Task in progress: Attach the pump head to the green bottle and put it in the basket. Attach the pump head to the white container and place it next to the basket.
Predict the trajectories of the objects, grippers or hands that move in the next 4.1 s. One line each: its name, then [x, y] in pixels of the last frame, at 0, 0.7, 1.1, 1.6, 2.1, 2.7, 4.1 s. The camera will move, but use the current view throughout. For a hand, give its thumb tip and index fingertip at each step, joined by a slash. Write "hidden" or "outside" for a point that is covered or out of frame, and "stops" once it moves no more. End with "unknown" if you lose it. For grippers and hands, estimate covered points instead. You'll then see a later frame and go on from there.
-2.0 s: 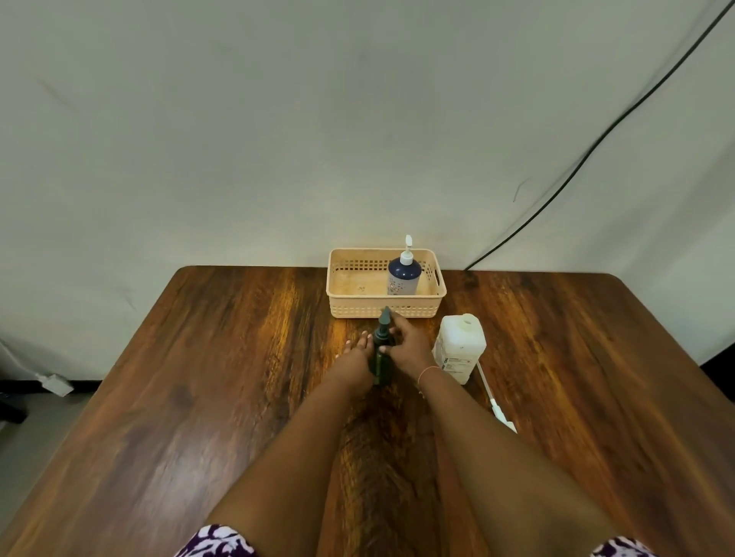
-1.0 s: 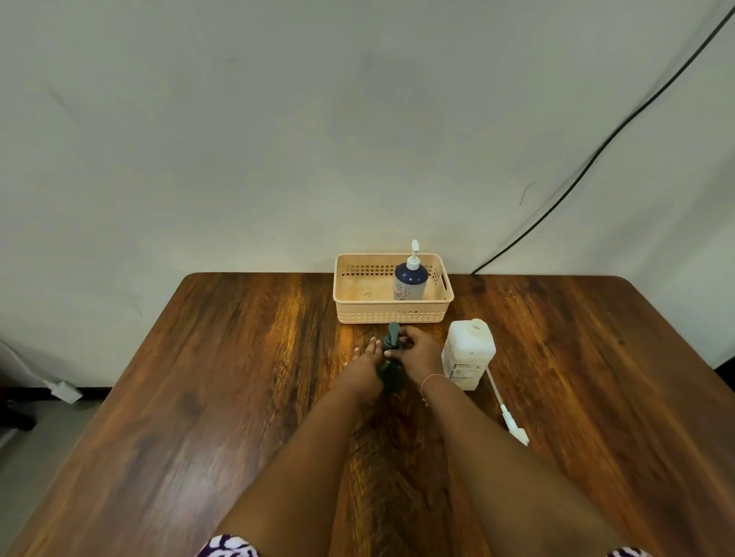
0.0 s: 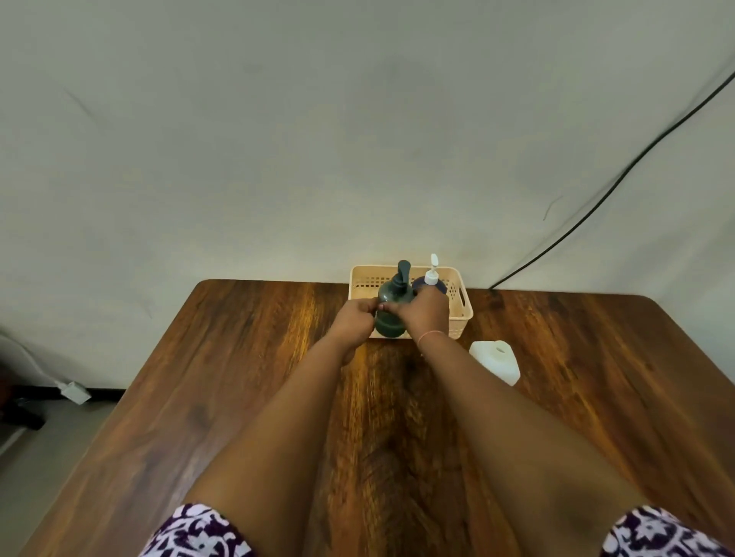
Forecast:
green bottle: [393, 311] [382, 296] stops
green pump head: [402, 274] [386, 271] stops
white rectangular container: [496, 364] [496, 364] [496, 364] [496, 364] [496, 364] [480, 375] [411, 378]
left hand: [373, 325]/[387, 307] [355, 339]/[360, 310] [346, 351]/[347, 317] [366, 344]/[368, 315] [375, 378]/[381, 355] [448, 395]/[440, 359] [405, 391]/[406, 373]
right hand: [380, 301]/[404, 299] [370, 293]/[387, 289] [371, 292]/[387, 291] [374, 294]/[391, 292] [381, 349]/[395, 343] [474, 362]/[504, 340] [416, 394]/[432, 361]

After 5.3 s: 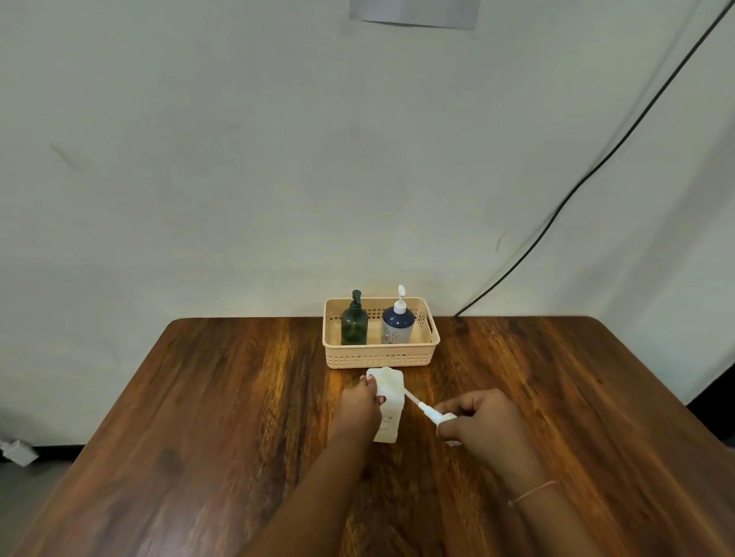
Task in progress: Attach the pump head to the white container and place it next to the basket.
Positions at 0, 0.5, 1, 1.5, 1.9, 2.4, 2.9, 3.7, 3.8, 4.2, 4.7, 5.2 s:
white rectangular container: [387, 403] [387, 403] [385, 412] [387, 406] [384, 409] [384, 408] [384, 408] [383, 405] [382, 405] [385, 402] [427, 378] [461, 337]
white pump head with tube: [443, 420] [422, 374] [403, 366] [388, 360] [387, 363] [387, 363] [386, 365] [386, 361] [385, 360] [388, 361] [434, 345] [471, 298]
left hand: [378, 398]/[366, 370] [378, 399]/[370, 383] [373, 392]/[374, 388] [374, 396]/[369, 373] [369, 395]/[372, 382] [370, 392]/[369, 372] [367, 395]/[368, 372] [366, 388]/[367, 379] [368, 391]/[366, 378] [372, 397]/[376, 402] [404, 368]/[416, 377] [388, 363]/[388, 374]
right hand: [438, 432]/[430, 416] [405, 370]/[411, 360] [369, 357]/[369, 349] [387, 379]/[382, 355] [380, 384]/[386, 363] [375, 380]/[389, 366] [379, 383]/[384, 358] [384, 390]/[404, 365] [386, 393]/[397, 387] [383, 397]/[392, 389] [408, 381]/[438, 365] [448, 334]/[472, 324]

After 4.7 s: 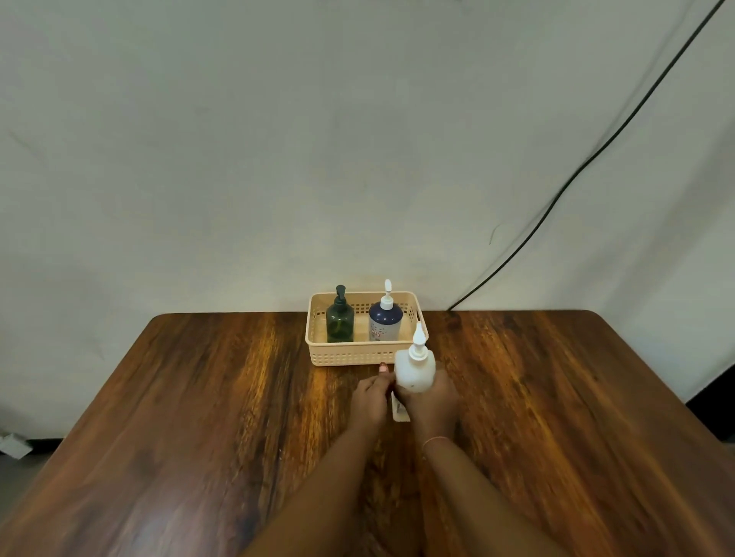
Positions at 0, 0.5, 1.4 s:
white rectangular container: [412, 379] [450, 333] [441, 325]
white pump head with tube: [418, 345] [461, 294] [450, 290]
left hand: [386, 370]/[400, 378] [370, 364]/[371, 374] [348, 365]/[350, 373]
right hand: [390, 383]/[423, 366] [435, 331]/[461, 321] [425, 325]/[453, 316]

